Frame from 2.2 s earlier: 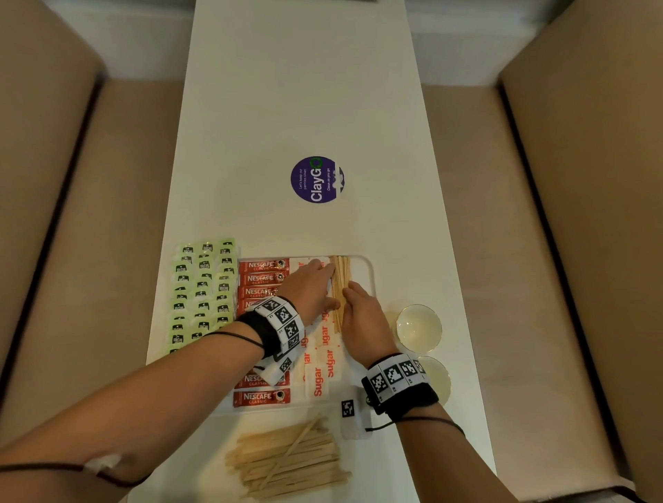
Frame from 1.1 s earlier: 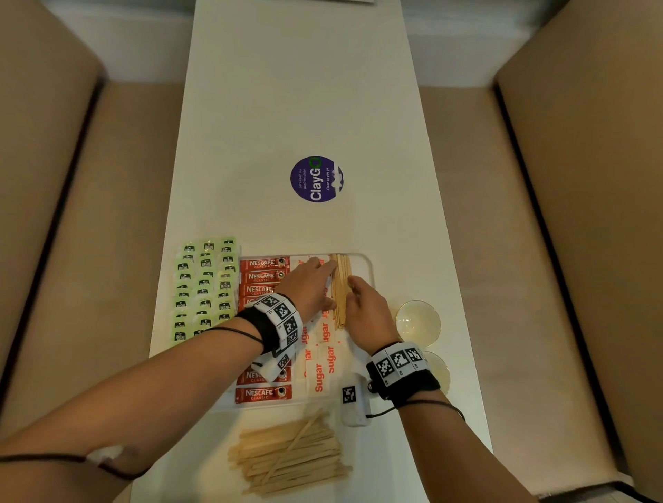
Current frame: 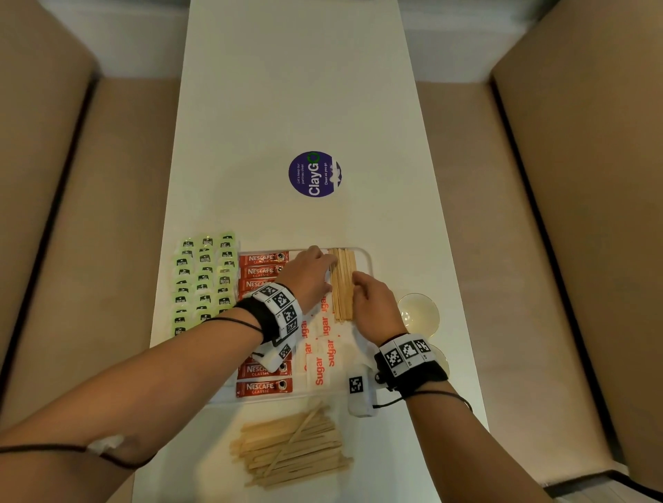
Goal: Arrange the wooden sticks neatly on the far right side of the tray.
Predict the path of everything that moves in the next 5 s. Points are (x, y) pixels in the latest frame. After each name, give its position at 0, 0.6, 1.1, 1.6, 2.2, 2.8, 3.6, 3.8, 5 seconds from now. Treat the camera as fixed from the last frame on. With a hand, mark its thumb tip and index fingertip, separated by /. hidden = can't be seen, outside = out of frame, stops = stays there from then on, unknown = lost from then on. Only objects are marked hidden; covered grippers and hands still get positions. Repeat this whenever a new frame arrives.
bundle of wooden stir sticks: hidden hidden hidden hidden (291, 446) (290, 441) (293, 439) (291, 437) (296, 411)
left hand: (332, 284)/(335, 257) (315, 284)/(339, 264) (324, 283)/(338, 266) (323, 304)/(329, 278) (282, 442)/(281, 427) (276, 450)/(280, 428) (276, 435)/(274, 429) (272, 435)/(273, 429) (309, 415)/(303, 408)
right hand: (357, 287)/(345, 283) (350, 357)/(335, 340) (356, 344)/(346, 348) (343, 350)/(333, 336) (309, 465)/(304, 432) (304, 450)/(306, 429) (306, 434)/(305, 421) (304, 431)/(305, 421) (286, 384)/(295, 405)

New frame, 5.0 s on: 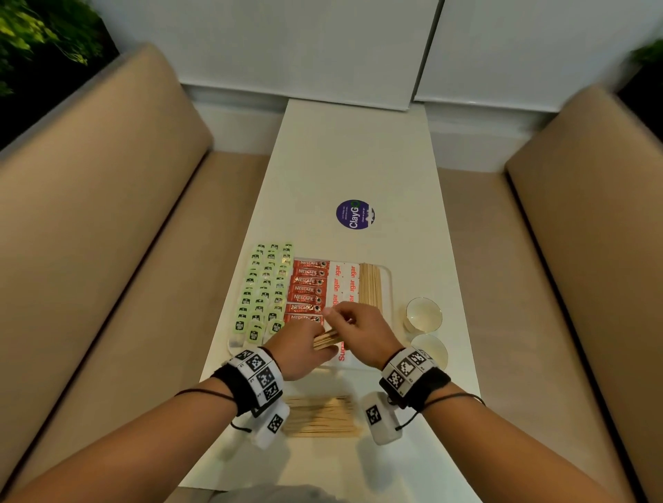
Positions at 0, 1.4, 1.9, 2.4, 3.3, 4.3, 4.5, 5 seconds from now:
bundle of wooden stir sticks: (327, 338) (337, 325) (341, 330) (359, 305) (366, 294) (371, 286) (374, 287) (375, 290)
left hand: (335, 347)/(330, 348) (323, 306)/(322, 329) (344, 301)/(326, 313) (367, 284)/(347, 295) (364, 288)/(357, 276) (364, 290)/(357, 282) (364, 288)/(357, 279) (361, 297)/(360, 276)
right hand: (326, 307)/(328, 327) (350, 305)/(353, 334) (329, 341)/(345, 339) (352, 309)/(359, 322) (377, 296)/(380, 298) (370, 294)/(376, 291) (369, 303)/(369, 298) (376, 329)/(373, 323)

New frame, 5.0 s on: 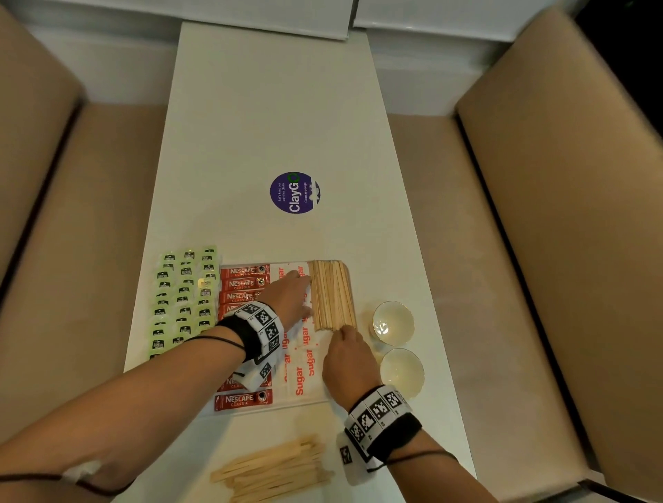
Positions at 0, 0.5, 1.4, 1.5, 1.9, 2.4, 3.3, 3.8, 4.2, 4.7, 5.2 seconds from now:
left hand: (314, 309)/(311, 279) (315, 310)/(310, 275) (317, 310)/(311, 274) (318, 310)/(311, 274) (302, 338)/(301, 304) (278, 493)/(274, 430) (260, 492)/(262, 470) (260, 486)/(257, 473) (256, 480)/(253, 477) (254, 482)/(248, 477) (252, 485)/(250, 479)
right hand: (338, 351)/(333, 339) (330, 361)/(326, 357) (339, 346)/(335, 342) (339, 346)/(335, 342) (320, 363)/(317, 349) (296, 479)/(288, 432) (291, 478)/(295, 461) (292, 474)/(293, 456) (293, 474)/(296, 464) stops

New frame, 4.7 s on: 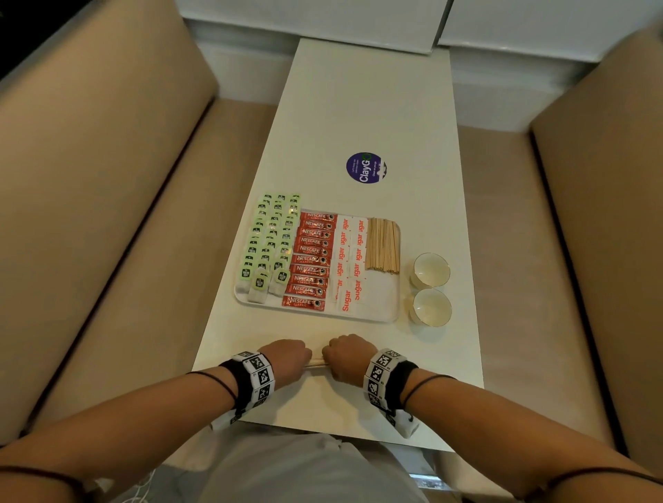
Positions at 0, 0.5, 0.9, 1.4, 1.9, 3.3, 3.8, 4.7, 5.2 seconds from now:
bundle of wooden stir sticks: (316, 362) (317, 361) (316, 356) (320, 348) (332, 289) (327, 282) (324, 290) (354, 282) (370, 273)
left hand: (301, 361)/(297, 360) (300, 361)/(298, 360) (298, 358)/(299, 353) (321, 353)/(309, 354) (333, 299)/(325, 307) (320, 261)/(310, 292) (323, 250)/(311, 284) (369, 243)/(351, 264) (357, 267)/(359, 265)
right hand: (335, 362)/(336, 359) (332, 363)/(336, 360) (332, 349)/(335, 350) (325, 356)/(334, 341) (341, 251)/(339, 275) (329, 256)/(350, 288) (318, 298)/(334, 298) (347, 285)/(355, 299) (366, 269)/(370, 284)

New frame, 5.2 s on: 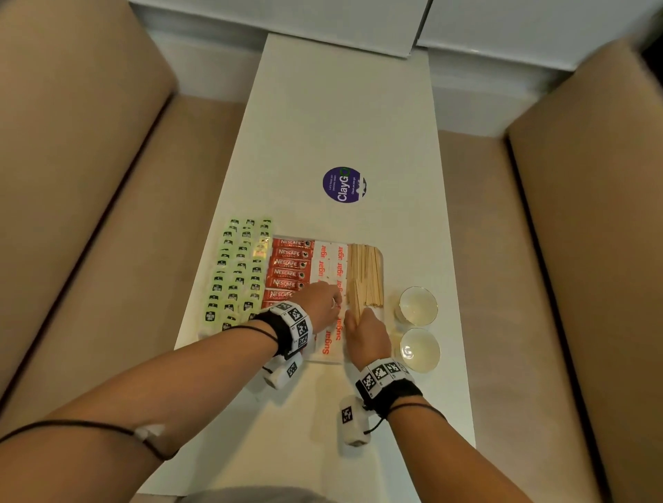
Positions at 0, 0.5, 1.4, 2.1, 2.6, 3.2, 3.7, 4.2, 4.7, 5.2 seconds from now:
bundle of wooden stir sticks: (352, 309) (354, 310) (361, 317) (365, 314) (367, 319) (368, 318) (358, 316) (356, 316) stops
left hand: (338, 305)/(340, 301) (339, 309)/(344, 303) (349, 322)/(337, 324) (350, 322)/(337, 326) (343, 318)/(344, 327) (345, 342)/(344, 331) (343, 295)/(351, 284) (342, 297)/(353, 284) (336, 308)/(354, 286) (338, 301)/(350, 285)
right hand: (347, 307)/(353, 323) (347, 314)/(355, 333) (374, 311)/(369, 324) (362, 333)/(364, 325) (360, 354)/(359, 339) (354, 363)/(352, 361) (363, 309)/(363, 300) (364, 304)/(368, 293) (361, 306)/(364, 295) (353, 310)/(356, 295)

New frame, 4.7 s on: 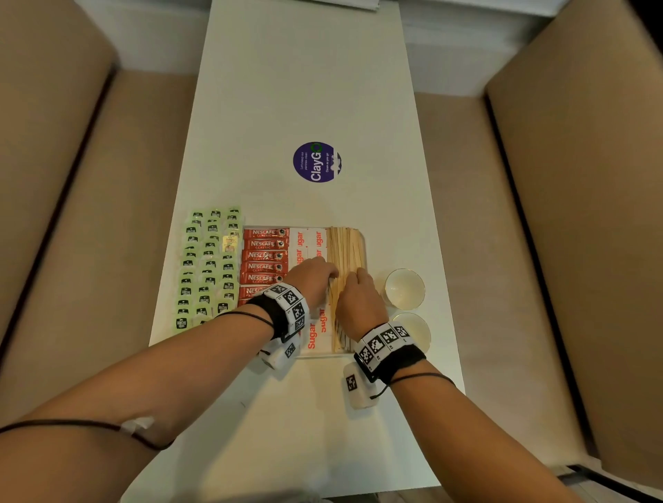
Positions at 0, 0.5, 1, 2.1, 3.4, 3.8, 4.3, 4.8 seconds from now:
bundle of wooden stir sticks: (339, 308) (336, 307) (344, 297) (350, 318) (347, 334) (347, 334) (341, 345) (345, 339)
white tray with sachets: (275, 289) (275, 289) (275, 289) (275, 289) (275, 292) (269, 308) (267, 313) (269, 306)
left hand: (319, 299)/(336, 273) (320, 292)/(332, 273) (314, 291)/(333, 274) (286, 298)/(290, 282) (194, 349)/(171, 344) (189, 348)/(165, 353) (170, 338)/(156, 349) (171, 336)/(172, 344)
right hand: (345, 294)/(347, 282) (337, 299)/(339, 282) (341, 310)/(356, 284) (344, 345)/(358, 314) (346, 347)/(358, 337) (344, 350)/(358, 342) (335, 338)/(354, 331) (342, 327)/(345, 326)

